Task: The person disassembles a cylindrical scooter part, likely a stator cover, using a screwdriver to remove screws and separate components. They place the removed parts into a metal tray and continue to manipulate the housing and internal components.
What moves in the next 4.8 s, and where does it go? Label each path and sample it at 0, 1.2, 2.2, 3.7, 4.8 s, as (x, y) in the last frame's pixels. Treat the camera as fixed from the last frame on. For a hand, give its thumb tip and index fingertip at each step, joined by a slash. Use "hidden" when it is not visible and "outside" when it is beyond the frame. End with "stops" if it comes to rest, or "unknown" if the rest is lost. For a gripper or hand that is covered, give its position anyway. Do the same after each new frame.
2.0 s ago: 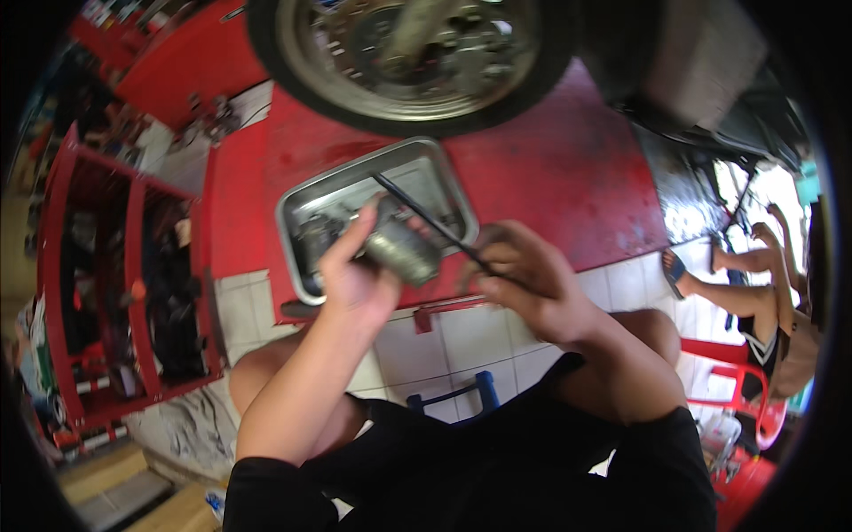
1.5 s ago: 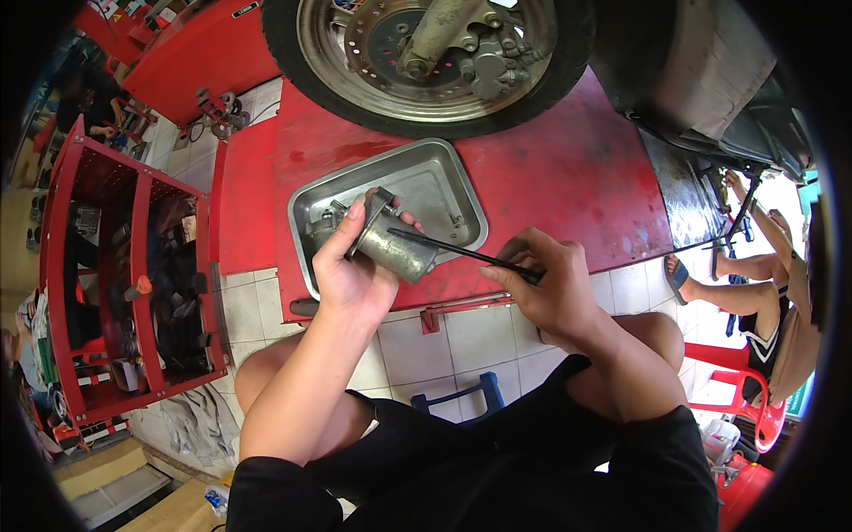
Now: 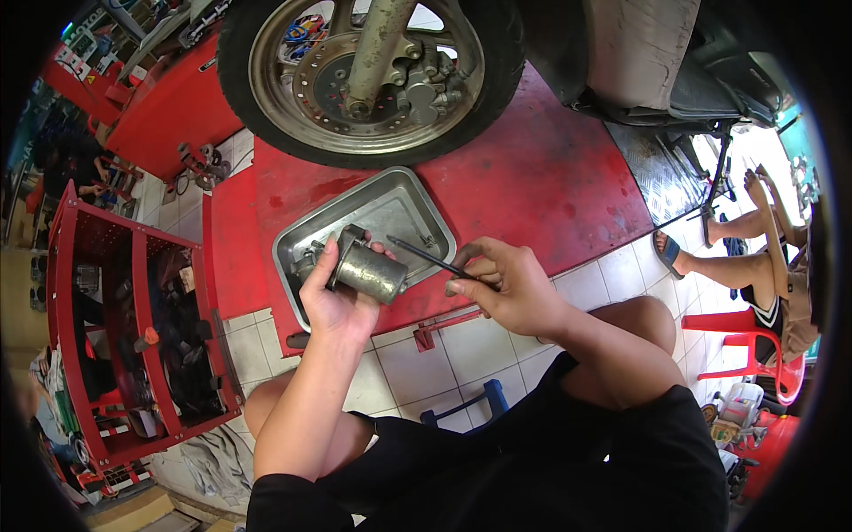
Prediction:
long black screwdriver: (445, 265) (437, 263) (430, 268) (433, 282) (444, 292)
left hand: (327, 239)/(353, 229) (317, 243)/(340, 230) (330, 241)/(350, 226) (343, 249)/(360, 226) (343, 248)/(364, 227)
right hand: (459, 285)/(463, 268) (434, 280)/(440, 262) (444, 283)/(455, 271) (441, 288)/(434, 279) (439, 298)/(431, 285)

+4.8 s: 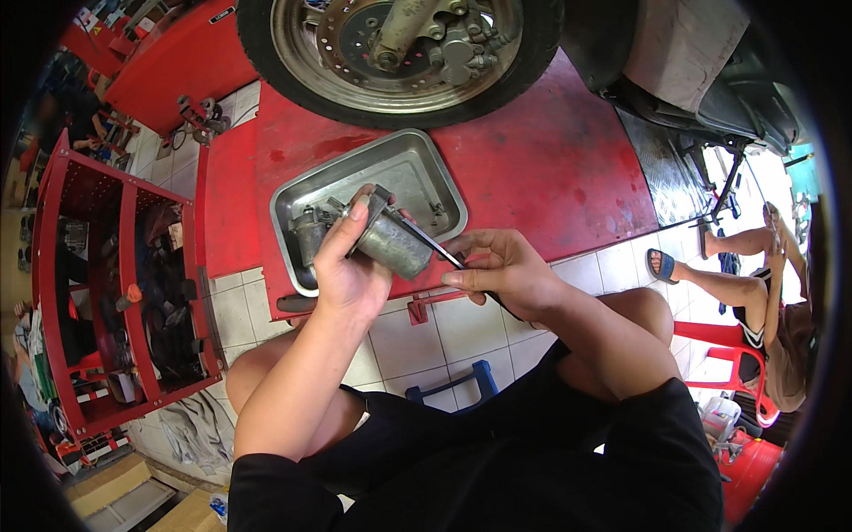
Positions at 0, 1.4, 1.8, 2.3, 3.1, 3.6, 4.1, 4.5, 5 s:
long black screwdriver: (455, 262) (448, 242) stops
right hand: (451, 267)/(441, 253) (457, 253)/(461, 232) (459, 251)/(466, 227) (464, 252)/(470, 227) (464, 256)/(467, 232) (463, 257)/(466, 228) (461, 253)/(464, 227) (460, 254)/(464, 230) (460, 257)/(465, 237)

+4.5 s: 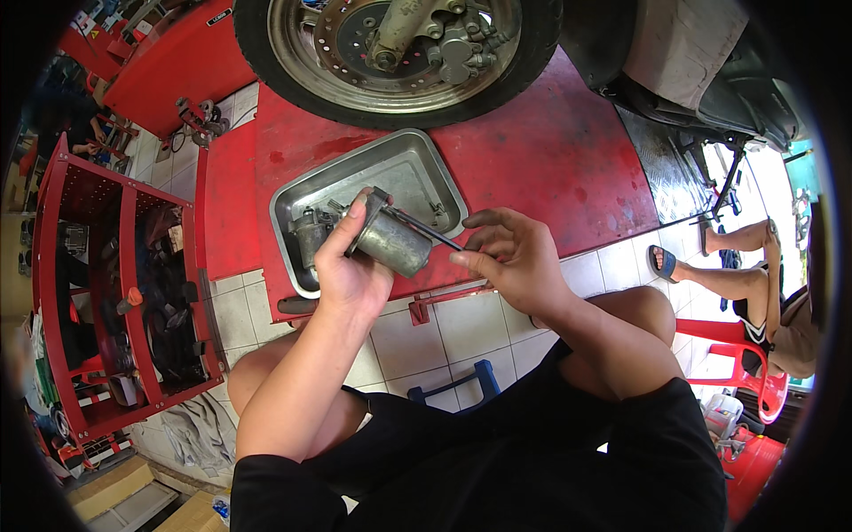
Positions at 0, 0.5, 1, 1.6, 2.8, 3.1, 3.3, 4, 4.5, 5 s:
cylindrical metal motor housing: (390, 238) (389, 239) (396, 246) (400, 242) (283, 190) (321, 192) (285, 206) (288, 211) (311, 198) (313, 195)
long black screwdriver: (453, 245) (452, 242) (452, 262) (459, 250) (426, 236) (434, 237) (440, 238) (459, 241) (484, 233) (440, 189)
left hand: (354, 204)/(374, 189) (352, 204)/(373, 189) (363, 216)/(382, 193) (368, 212)/(383, 188) (238, 168)/(245, 170) (285, 174)/(288, 169) (265, 186)/(275, 179) (258, 185)/(265, 189) (273, 174)/(280, 179) (270, 171)/(280, 174)
right hand: (462, 254)/(466, 229) (462, 257)/(467, 237) (459, 264)/(454, 280) (458, 258)/(467, 261) (424, 248)/(434, 226) (446, 264)/(450, 245) (443, 263)/(447, 241) (468, 253)/(475, 234) (485, 244)/(492, 230) (448, 196)/(452, 185)

